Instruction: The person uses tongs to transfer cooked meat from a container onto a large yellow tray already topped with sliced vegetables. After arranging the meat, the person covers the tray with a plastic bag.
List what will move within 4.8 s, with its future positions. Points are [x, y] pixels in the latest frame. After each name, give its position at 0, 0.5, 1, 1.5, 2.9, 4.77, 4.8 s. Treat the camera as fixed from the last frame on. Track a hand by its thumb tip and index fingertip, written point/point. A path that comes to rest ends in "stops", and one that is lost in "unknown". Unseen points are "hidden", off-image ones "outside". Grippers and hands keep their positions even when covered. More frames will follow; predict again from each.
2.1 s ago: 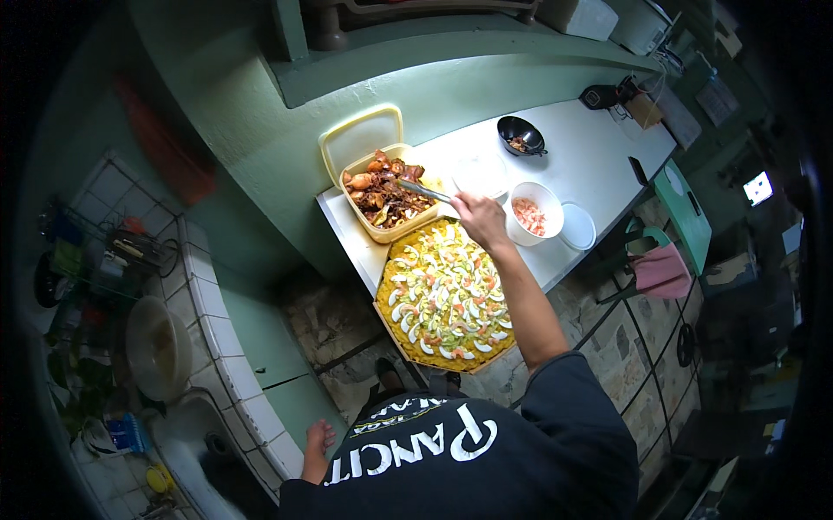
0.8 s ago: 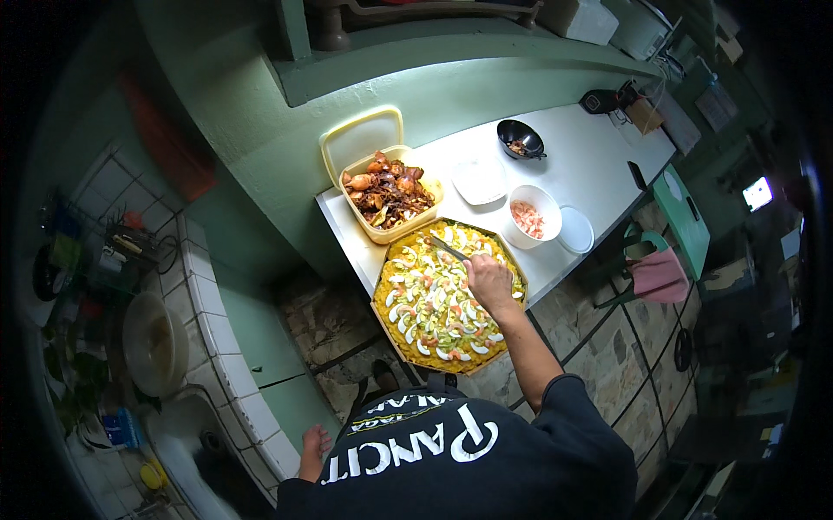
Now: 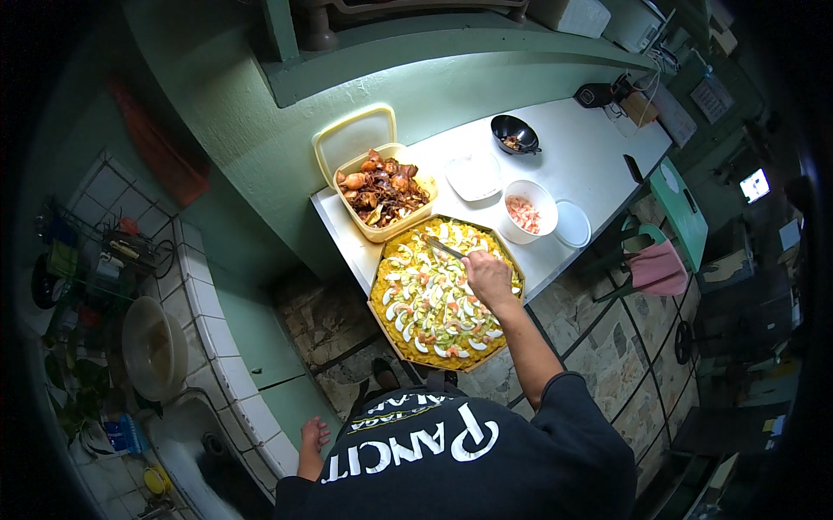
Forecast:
metal tongs: [448, 250] [447, 249] [452, 240] [469, 235] [529, 133] [400, 190] [399, 189]
left hand: [316, 417]/[319, 415] [317, 414]/[318, 414] [318, 415]/[319, 413] [319, 417]/[320, 414] [319, 425]/[323, 425] [349, 451]/[353, 449] [347, 451]/[350, 449]
right hand: [464, 261]/[472, 264] [465, 260]/[473, 263] [472, 251]/[478, 249] [490, 249]/[497, 251] [547, 150]/[548, 153] [407, 189]/[412, 181] [405, 187]/[411, 178]

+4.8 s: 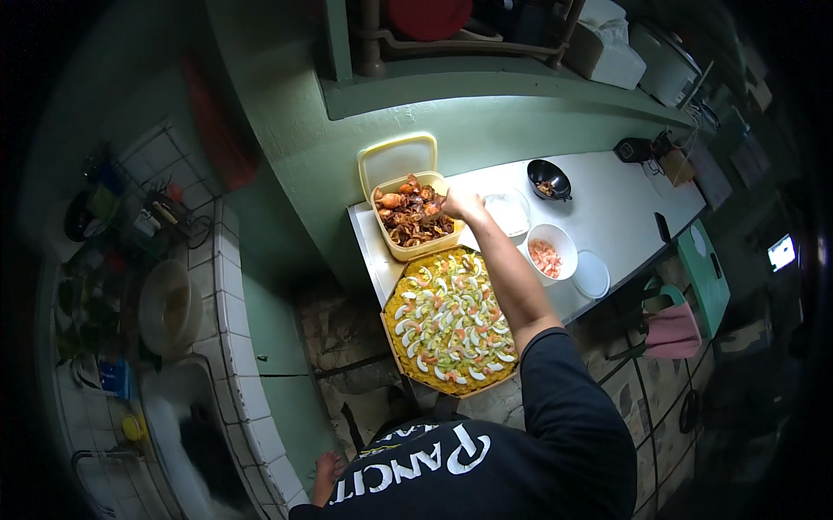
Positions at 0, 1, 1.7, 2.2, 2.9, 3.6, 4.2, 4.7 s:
metal tongs: [433, 211] [440, 225] [451, 213] [453, 215] [457, 265] [455, 213] [443, 307] [439, 218]
cooked squid ring: hidden hidden hidden [436, 227] [436, 227] [434, 215] [417, 305] [415, 309]
left hand: [331, 450]/[335, 450] [329, 431]/[330, 431] [340, 444]/[342, 444] [343, 451]/[346, 450] [342, 441]/[343, 440] [344, 449]/[346, 449] stops
right hand: [439, 210]/[447, 203] [460, 222]/[465, 221] [470, 213]/[477, 214] [470, 214]/[475, 219] [483, 271]/[484, 274] [475, 214]/[478, 215] [471, 311]/[472, 310] [460, 219]/[464, 222]

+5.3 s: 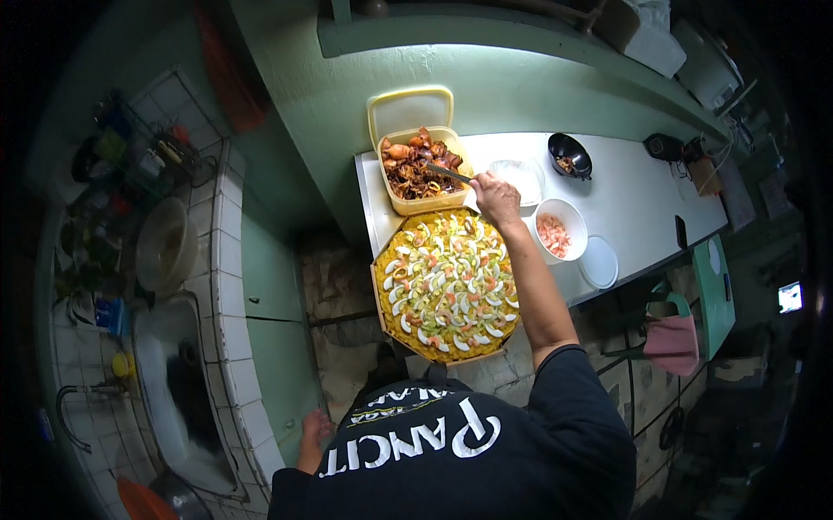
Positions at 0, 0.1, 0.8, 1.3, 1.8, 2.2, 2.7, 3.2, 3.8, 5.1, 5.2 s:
metal tongs: [450, 174] [456, 178] [442, 312] [458, 182] [478, 183] [525, 260] [480, 179] [468, 174] [455, 173] [465, 171] [466, 175]
cooked squid ring: hidden hidden hidden [436, 186] [449, 179] [503, 254] hidden hidden hidden hidden hidden
left hand: [321, 408]/[321, 406] [322, 406]/[321, 403] [322, 400]/[326, 400] [322, 407]/[325, 405] [321, 411]/[324, 410] [319, 391]/[322, 390] [318, 387]/[321, 386] [313, 403]/[316, 403] [310, 386]/[311, 383] [313, 396]/[317, 396] [314, 395]/[317, 395]
right hand: [473, 181]/[478, 185] [481, 186]/[483, 190] [470, 315]/[474, 311] [476, 181]/[480, 183] [504, 190]/[505, 192] [549, 269]/[553, 270] [493, 185]/[499, 187] [483, 176]/[489, 178] [465, 179]/[467, 171] [482, 175]/[489, 173] [480, 178]/[489, 179]

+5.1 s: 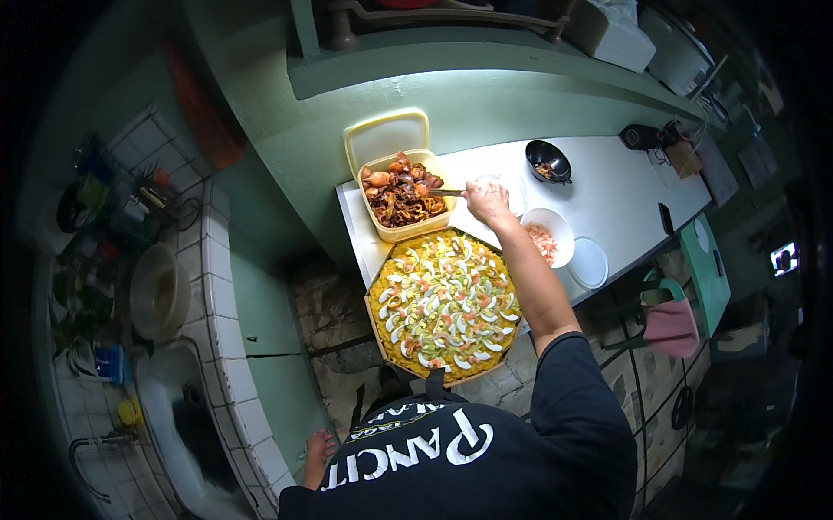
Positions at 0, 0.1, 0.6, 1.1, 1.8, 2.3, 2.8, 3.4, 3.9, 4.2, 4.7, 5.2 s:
metal tongs: [445, 192] [446, 196] [456, 196] [529, 311] [450, 209] [426, 208] [458, 214] [484, 350] [457, 210] [431, 206] [504, 269] [522, 350]
left hand: [322, 428]/[326, 428] [323, 427]/[326, 427] [328, 434]/[331, 433] [337, 422]/[339, 422] [333, 427]/[335, 427] [332, 445]/[334, 443] [331, 430]/[333, 429] [335, 425]/[336, 424] [332, 422]/[334, 420] [317, 421]/[321, 419] [310, 384]/[314, 384] [336, 379]/[338, 382]
right hand: [462, 194]/[469, 191] [461, 197]/[469, 197] [477, 202]/[480, 202] [562, 319]/[556, 311] [471, 219]/[479, 218] [442, 209]/[450, 211] [488, 221]/[489, 221] [512, 341]/[513, 336] [477, 215]/[480, 216] [447, 206]/[454, 206] [535, 283]/[537, 284] [544, 364]/[544, 362]

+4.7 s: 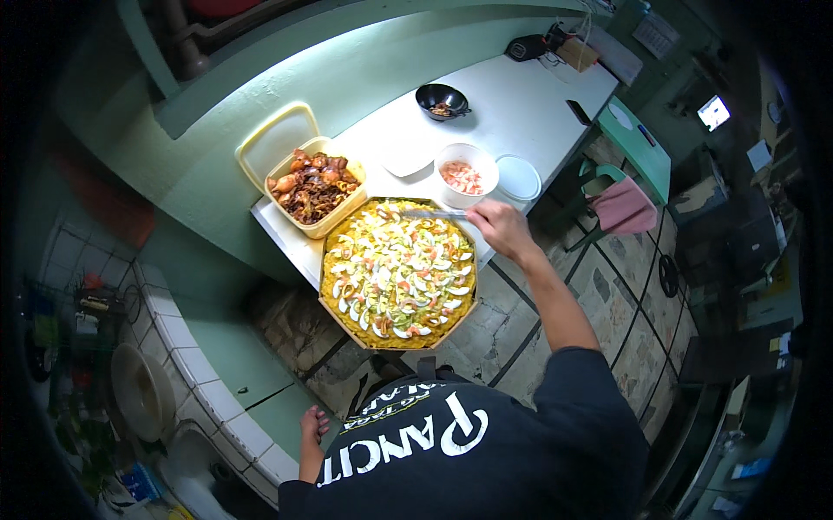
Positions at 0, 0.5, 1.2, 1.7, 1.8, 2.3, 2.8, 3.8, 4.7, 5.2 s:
metal tongs: [435, 214] [488, 283] [617, 312] [629, 329] [625, 331] [601, 444] [670, 393] [659, 256] [368, 170] [349, 173]
left hand: [314, 406]/[318, 404] [334, 390]/[337, 391] [459, 336]/[455, 340] [500, 313]/[495, 318] [507, 306]/[503, 311] [616, 267]/[609, 267] [610, 292]/[605, 287] [559, 343]/[559, 347] [487, 446]/[488, 444] [412, 439]/[412, 437]
right hand: [470, 215]/[473, 216] [515, 287]/[514, 285] [624, 341]/[613, 339] [624, 345]/[618, 341] [621, 340]/[615, 336] [598, 432]/[593, 438] [666, 396]/[664, 395] [663, 270]/[659, 274] [389, 160]/[392, 161] [360, 162]/[365, 159]

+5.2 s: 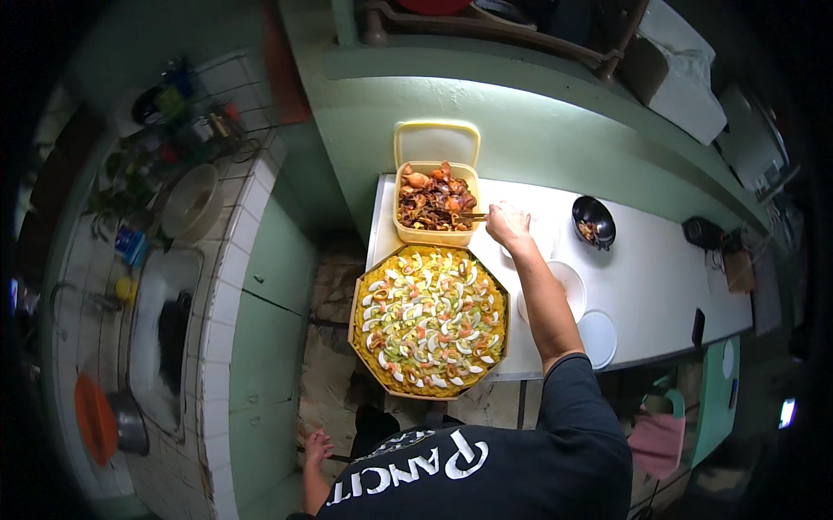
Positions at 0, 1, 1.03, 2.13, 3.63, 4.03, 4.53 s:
metal tongs: [472, 216] [474, 313] [477, 315] [476, 270] [418, 329] [447, 291] [459, 225]
left hand: [321, 431]/[324, 430] [285, 361]/[287, 363] [286, 362]/[288, 364] [285, 369]/[287, 371] [279, 364]/[281, 365] [284, 352]/[287, 355] [275, 374]/[277, 375]
right hand: [487, 216]/[494, 216] [492, 335]/[496, 335] [494, 338]/[498, 338] [495, 293]/[496, 298] [432, 360]/[438, 357] [468, 318]/[471, 322] [471, 216]/[482, 220]

